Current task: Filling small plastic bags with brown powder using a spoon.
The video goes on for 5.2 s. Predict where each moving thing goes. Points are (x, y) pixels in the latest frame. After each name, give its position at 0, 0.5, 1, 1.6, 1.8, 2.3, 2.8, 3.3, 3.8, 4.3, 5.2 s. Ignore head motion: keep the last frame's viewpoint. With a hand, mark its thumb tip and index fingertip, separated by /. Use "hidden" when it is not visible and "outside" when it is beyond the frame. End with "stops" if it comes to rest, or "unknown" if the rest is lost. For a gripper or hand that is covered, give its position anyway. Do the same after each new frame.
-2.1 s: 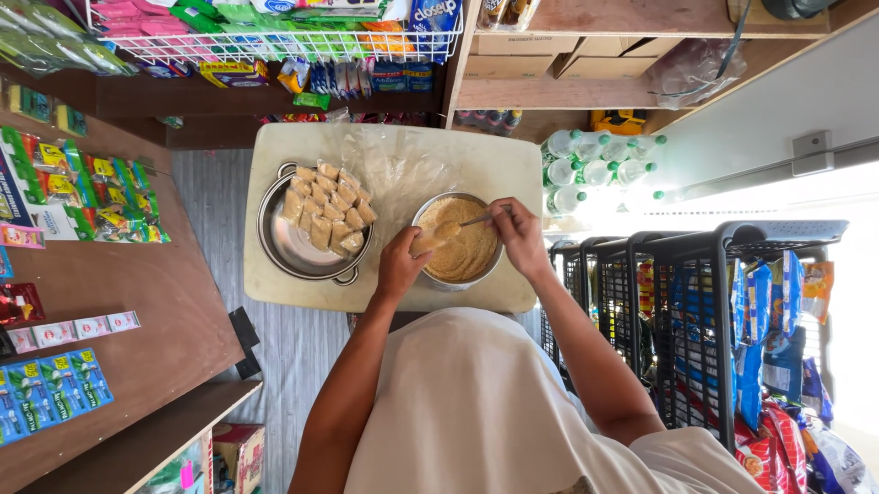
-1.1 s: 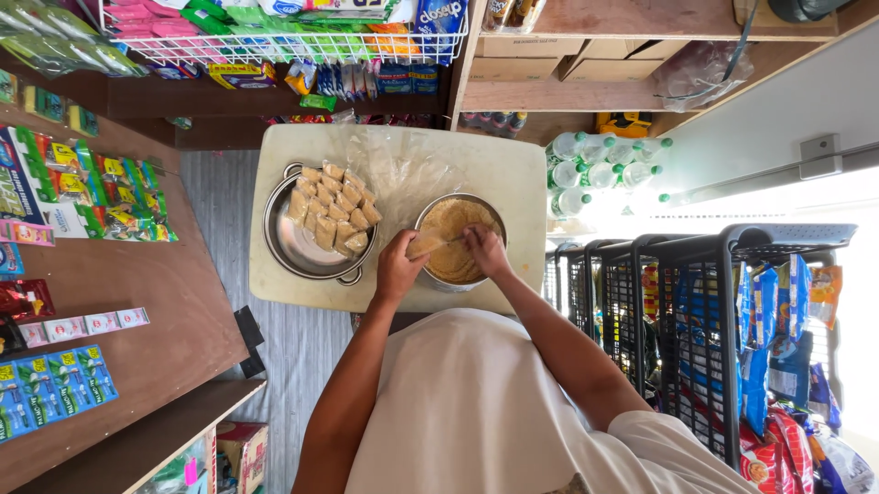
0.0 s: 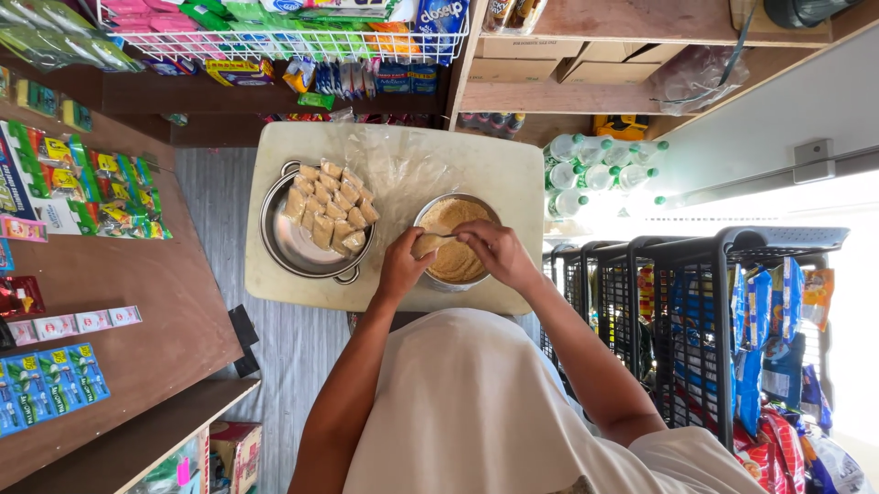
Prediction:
metal spoon: (453, 236) (483, 207) (466, 243) (493, 219) (493, 219) (489, 223) (466, 231) (475, 225) (464, 227) (467, 237) (479, 219)
right hand: (464, 236)/(458, 231) (505, 200)/(499, 200) (480, 232)/(476, 237) (520, 203)/(510, 211) (524, 204)/(512, 211) (520, 205)/(508, 212) (484, 223)/(478, 223) (497, 221)/(492, 217) (470, 223)/(468, 222) (490, 221)/(481, 226) (506, 202)/(493, 209)

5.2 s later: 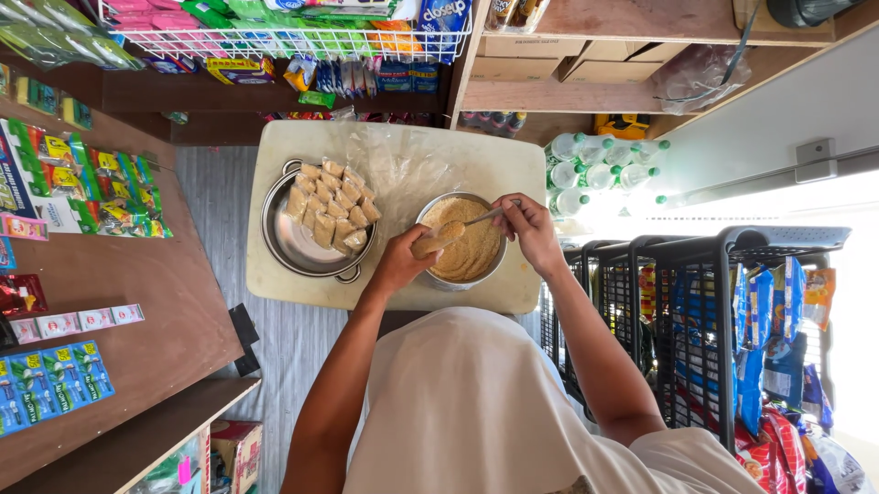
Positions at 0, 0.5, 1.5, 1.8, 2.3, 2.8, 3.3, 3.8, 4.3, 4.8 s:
metal spoon: (479, 218) (451, 243) (487, 210) (483, 227) (483, 243) (502, 212) (477, 225) (487, 222) (477, 235) (471, 248)
right hand: (507, 201)/(494, 209) (464, 246)/(458, 239) (498, 217)/(495, 211) (492, 230)/(491, 225) (499, 231)/(495, 233) (536, 197)/(522, 203) (498, 217)/(490, 215) (519, 216)/(510, 215) (486, 228)/(485, 227) (484, 234)/(479, 239)

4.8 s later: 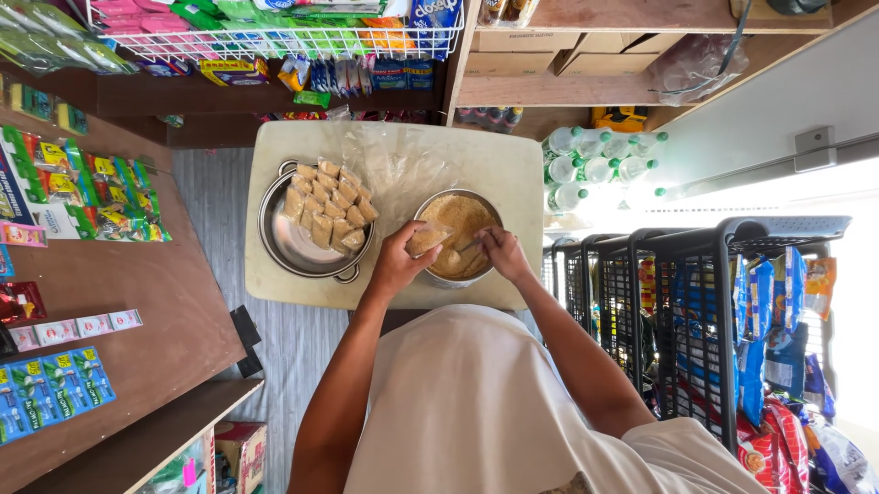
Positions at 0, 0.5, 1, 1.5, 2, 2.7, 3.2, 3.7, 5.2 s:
metal spoon: (468, 246) (499, 207) (483, 210) (454, 235) (468, 226) (469, 225) (464, 243) (485, 221) (452, 240)
right hand: (482, 232)/(477, 237) (530, 188)/(517, 196) (510, 191)/(498, 197) (464, 233)/(459, 229) (494, 222)/(488, 221) (478, 220)/(477, 217) (468, 232)/(467, 238) (508, 203)/(497, 212) (463, 246)/(457, 240)

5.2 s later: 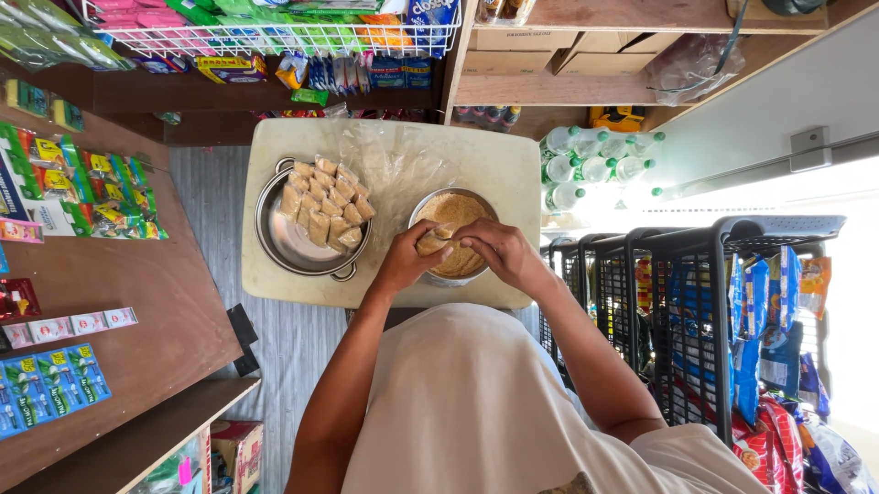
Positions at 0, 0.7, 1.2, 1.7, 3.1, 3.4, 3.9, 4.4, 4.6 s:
metal spoon: (452, 237) (495, 203) (468, 247) hidden hidden hidden hidden hidden hidden
small plastic bag of brown powder: (431, 242) (426, 236) (424, 232) (443, 230) (465, 218) (464, 237) (458, 240) (451, 244) (459, 240)
left hand: (451, 250)/(445, 230) (443, 246)/(435, 226) (442, 241)/(432, 223) (458, 238)/(445, 218) (463, 236)/(445, 197) (464, 267)/(462, 251) (459, 283)/(458, 258) (448, 284)/(449, 268) (450, 283)/(451, 261)
right hand: (463, 244)/(457, 237) (523, 196)/(512, 197) (472, 244)/(473, 240) (456, 248)/(460, 219) (470, 224)/(461, 222) (478, 207)/(463, 209) (475, 203)/(460, 206) (472, 208)/(461, 212) (478, 205)/(466, 201)

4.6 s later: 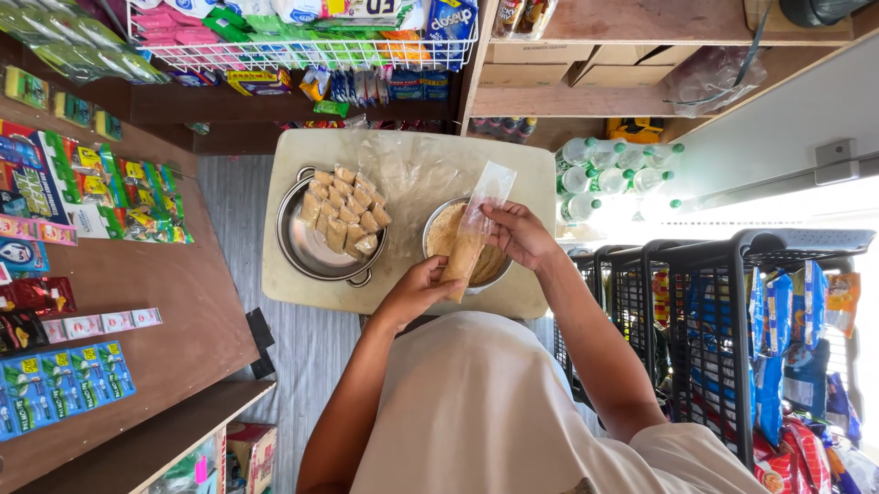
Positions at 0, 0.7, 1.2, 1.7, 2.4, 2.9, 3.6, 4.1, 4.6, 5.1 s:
small plastic bag of brown powder: (470, 243) (465, 252) (456, 262) (436, 232) (433, 246) (430, 236) (401, 257) (406, 252) (397, 269) (291, 234)
left hand: (460, 285)/(461, 264) (464, 277)/(468, 254) (459, 265)/(464, 251) (420, 246)/(439, 242) (423, 252)/(422, 239) (404, 253)/(397, 244) (383, 248)/(378, 242) (401, 255)/(388, 238) (382, 272)/(386, 269) (297, 231)/(279, 235)
right hand: (489, 209)/(477, 205) (476, 226)/(460, 222) (474, 250)/(459, 238) (448, 278)/(439, 252) (460, 242)/(456, 224) (449, 244)/(450, 232) (426, 281)/(425, 249) (435, 259)/(426, 246) (423, 268)/(412, 257) (431, 271)/(421, 260)

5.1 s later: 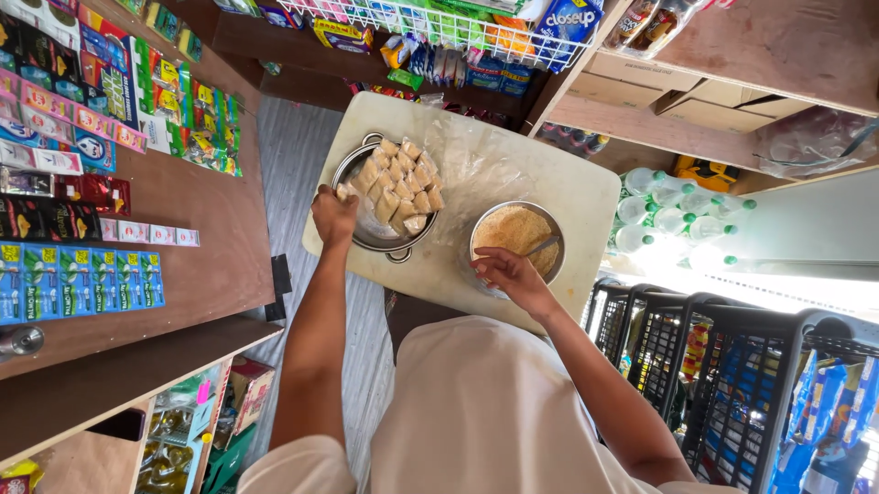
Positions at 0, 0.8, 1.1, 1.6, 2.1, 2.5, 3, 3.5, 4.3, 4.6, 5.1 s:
small plastic bag of brown powder: (349, 196) (371, 197) (378, 190) stops
empty clear plastic bag: hidden hidden hidden (462, 207) (465, 217) (462, 239) (482, 250) (512, 243) (538, 232) (539, 233) (530, 245)
left hand: (355, 195)/(338, 194) (374, 202)/(370, 200) (420, 203)/(420, 211) (457, 236)/(467, 226) (463, 227)/(463, 222) (467, 244)/(452, 228) (493, 239)/(474, 239) (506, 219)/(501, 225) (535, 239)/(542, 235) (528, 238)/(531, 236) (533, 251)/(527, 238)
right hand: (483, 268)/(475, 254) (493, 275)/(483, 263) (506, 260)/(495, 261) (524, 271)/(515, 269) (519, 265)/(512, 262) (517, 266)/(510, 263) (513, 266)/(512, 252) (530, 254)/(525, 249) (546, 244)/(542, 238) (554, 249)/(570, 225) (553, 245)/(557, 236)

